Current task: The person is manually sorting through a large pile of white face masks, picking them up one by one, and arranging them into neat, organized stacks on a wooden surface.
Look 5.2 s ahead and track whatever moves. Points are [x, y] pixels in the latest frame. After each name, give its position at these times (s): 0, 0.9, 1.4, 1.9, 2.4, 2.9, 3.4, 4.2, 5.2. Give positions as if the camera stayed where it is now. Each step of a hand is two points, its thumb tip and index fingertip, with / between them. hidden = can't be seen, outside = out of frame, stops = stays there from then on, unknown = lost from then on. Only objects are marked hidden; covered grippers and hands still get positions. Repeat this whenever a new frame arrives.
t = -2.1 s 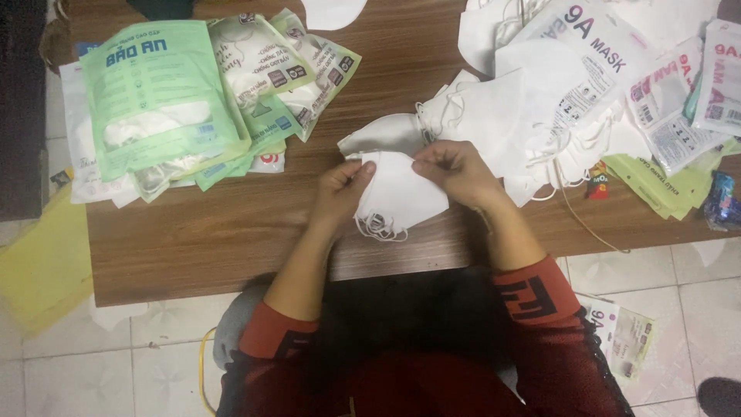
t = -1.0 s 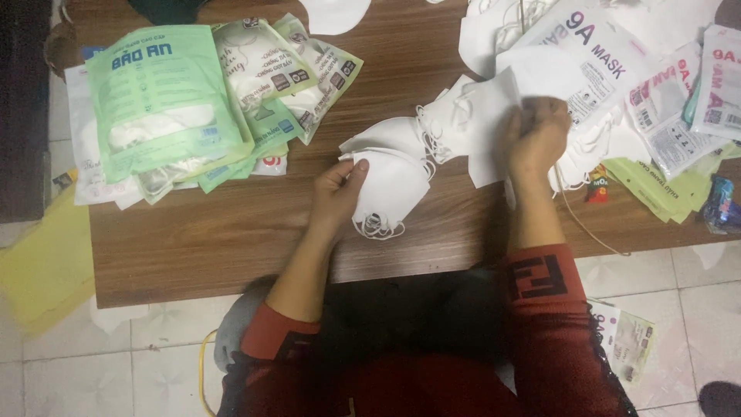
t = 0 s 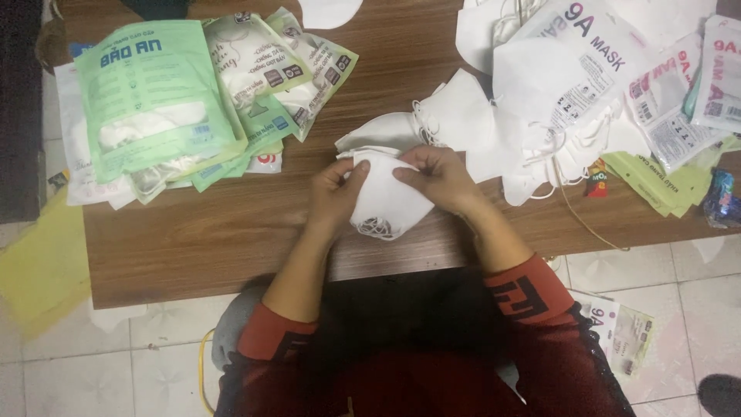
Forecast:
stack of white face masks: [386, 191] [382, 181] [371, 181] [385, 190] [382, 184] stops
white face mask: [391, 192] [382, 179] hidden hidden hidden hidden hidden hidden hidden
white face mask: [463, 114] [458, 107] [429, 134] [386, 184] [382, 180] stops
white face mask: hidden hidden hidden [456, 113] [456, 113] [456, 113] [451, 113] [450, 110] [465, 101]
left hand: [365, 161]/[369, 163] [351, 155]/[356, 156] [350, 158]/[335, 128] [349, 149]/[367, 159] [354, 155]/[360, 156] stops
right hand: [395, 172]/[395, 167] [479, 126]/[488, 117] [466, 134]/[470, 132] [416, 172]/[411, 171] [469, 133]/[497, 107] [462, 137]/[489, 104] [471, 129]/[480, 114] [474, 119]/[480, 112] [477, 111]/[487, 98]

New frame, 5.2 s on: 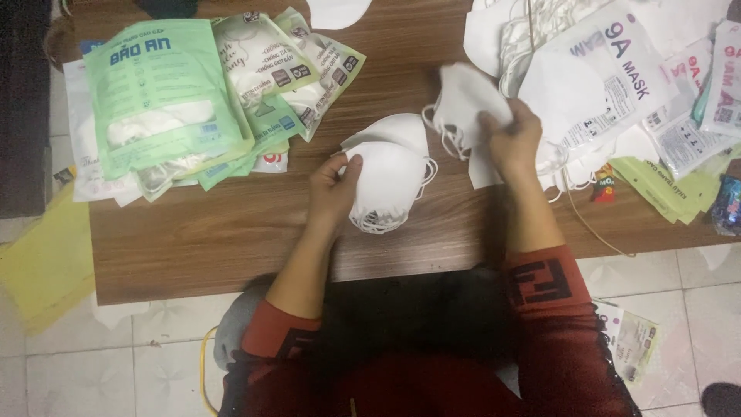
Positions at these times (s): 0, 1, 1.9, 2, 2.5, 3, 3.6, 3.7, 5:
stack of white face masks: [387, 184] [387, 183] [380, 178] [379, 178] [376, 162] [400, 191] [364, 168] [358, 171] [393, 179]
white face mask: [472, 104] [390, 175] [376, 170] [376, 170] hidden hidden hidden hidden hidden
white face mask: hidden [503, 150] [443, 121] [446, 127] [434, 156] [403, 179] [425, 141] [416, 156] [400, 173]
left hand: [359, 155]/[364, 157] [356, 152]/[364, 157] [353, 154]/[363, 158] [352, 153]/[363, 157] [341, 153]/[350, 154] [407, 187]/[411, 179] [336, 148]/[346, 150] [339, 148]/[351, 150] [352, 151]/[361, 150]
right hand: [484, 114]/[494, 101] [412, 155]/[410, 140] [485, 117]/[484, 111] [487, 114]/[483, 111] [455, 148]/[452, 138] [413, 157]/[422, 171] [461, 146]/[464, 123] [452, 154]/[453, 123] [434, 144]/[434, 140]

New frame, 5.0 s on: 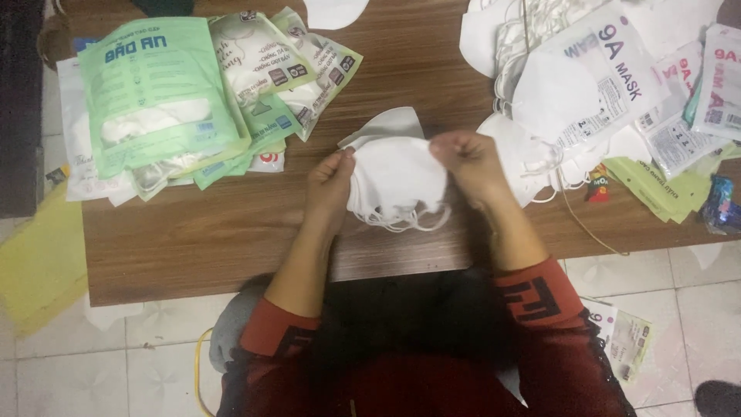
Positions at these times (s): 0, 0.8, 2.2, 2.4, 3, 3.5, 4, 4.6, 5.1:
stack of white face masks: [391, 180] [346, 145] [380, 167] [381, 166] [380, 168] [383, 167] [378, 167] [388, 165] [386, 165]
white face mask: [398, 174] [339, 137] hidden hidden hidden hidden hidden hidden hidden
white 9A mask bag: [599, 75] [599, 75] [718, 105] [677, 116] [687, 135] stops
white face mask: [542, 93] [542, 93] [542, 93] [542, 93] [565, 81] [670, 73] stops
white face mask: hidden hidden [502, 158] [502, 158] [502, 158] [502, 158] [488, 153] [395, 152] [391, 158]
left hand: [350, 151]/[359, 151] [294, 129]/[302, 125] [347, 149]/[349, 142] [347, 146]/[349, 139] [349, 143]/[349, 142] [350, 149]/[348, 148] [345, 147]/[348, 141] [351, 144]/[356, 139] [352, 158]/[355, 144]
right hand: [432, 145]/[431, 142] [448, 135]/[450, 132] [694, 143]/[697, 157] [678, 130]/[683, 171] [591, 95]/[593, 95] [492, 127]/[499, 107] [507, 133]/[506, 118] [420, 139]/[425, 134] [466, 116]/[469, 113]

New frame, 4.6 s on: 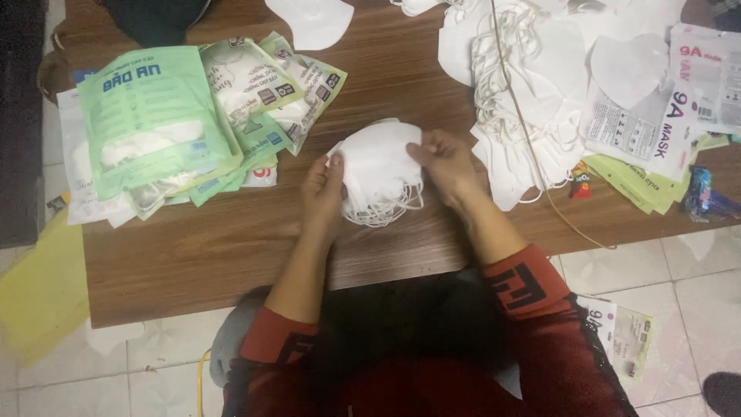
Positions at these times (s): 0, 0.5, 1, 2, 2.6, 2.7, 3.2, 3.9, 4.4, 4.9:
stack of white face masks: [376, 174] [381, 171] [376, 172] [368, 174] [373, 179] [373, 179] [384, 191] [377, 186] stops
white face mask: hidden hidden hidden [488, 145] [470, 151] [466, 150] [395, 191] [377, 180] stops
white face mask: hidden hidden hidden hidden hidden hidden [479, 139] [470, 150] stops
left hand: [340, 156]/[344, 151] [341, 169]/[343, 156] [338, 164]/[333, 151] [333, 161]/[329, 149] [335, 164]/[338, 152] [338, 165]/[341, 154] [355, 168]/[361, 163] [342, 161]/[345, 160] stops
right hand: [406, 147]/[411, 143] [449, 123]/[451, 120] [536, 98]/[584, 71] [529, 107]/[529, 91] [487, 159]/[504, 140] [486, 155]/[495, 139] [411, 176]/[413, 162] [495, 150]/[501, 134] [491, 149]/[505, 119] [483, 131]/[486, 124]

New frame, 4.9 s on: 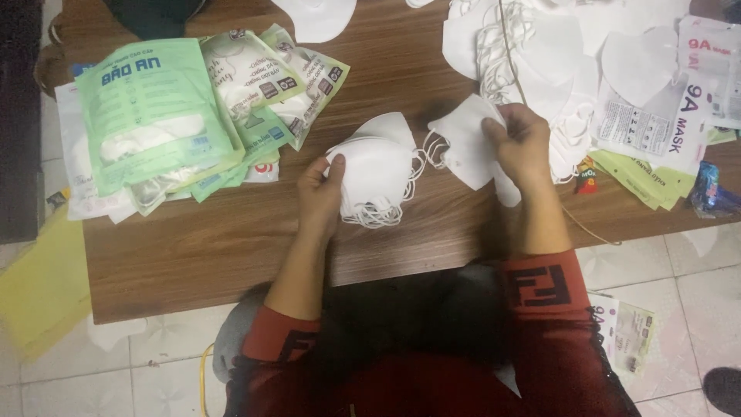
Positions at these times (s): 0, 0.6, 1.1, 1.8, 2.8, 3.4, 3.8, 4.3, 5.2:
stack of white face masks: [375, 178] [371, 178] [378, 182] [380, 182] [370, 175] [370, 175] [370, 175] [396, 130] [416, 131]
white face mask: [468, 139] [440, 195] [399, 200] [385, 182] [382, 177] hidden hidden hidden hidden
white face mask: hidden hidden [480, 144] [475, 152] [464, 145] [406, 208] [367, 174] [330, 163] [358, 183]
white face mask: [387, 125] [387, 125] [387, 125] [387, 125] [387, 125] [387, 125] [387, 125] [409, 105] [446, 82]
left hand: [340, 155]/[347, 156] [344, 157]/[347, 159] [363, 165]/[370, 167] [349, 161]/[355, 161] [348, 157]/[350, 155] [385, 180]/[390, 177] [327, 159]/[334, 161] [292, 152]/[253, 122] [336, 166]/[340, 152]
right hand: [485, 123]/[488, 116] [433, 169]/[438, 157] [396, 178]/[399, 172] [489, 144]/[501, 134] [482, 123]/[486, 117] [397, 177]/[401, 170] [414, 147]/[412, 143] [384, 189]/[380, 179] [429, 140]/[456, 96]

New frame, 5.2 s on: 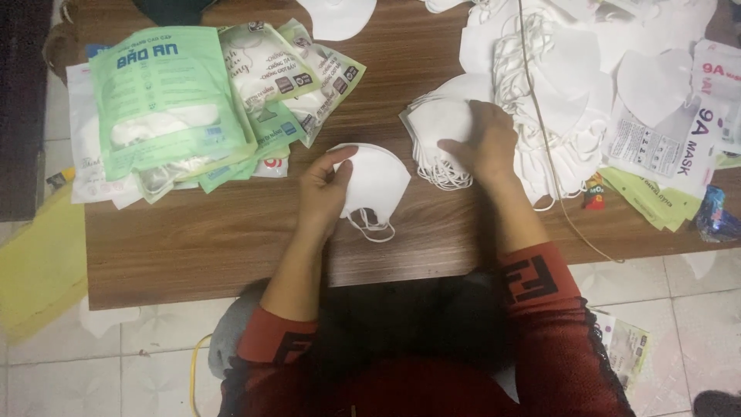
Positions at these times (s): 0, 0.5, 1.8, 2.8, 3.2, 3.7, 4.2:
white face mask: [446, 125] [453, 121] [399, 169] [377, 179] [370, 172] hidden hidden
white face mask: hidden hidden [447, 123] [447, 123] [443, 130] [385, 182] [379, 174]
left hand: [348, 165]/[353, 151] [350, 159]/[354, 150] [349, 155]/[357, 159] [351, 168]/[359, 155] [347, 156]/[349, 148] [353, 156]/[361, 157] [334, 149]/[352, 157]
right hand: [441, 145]/[471, 103] [458, 131]/[474, 116] [401, 171]/[408, 150] [449, 150]/[478, 106] [455, 132]/[463, 122] [398, 171]/[403, 157] [419, 160]/[421, 155]

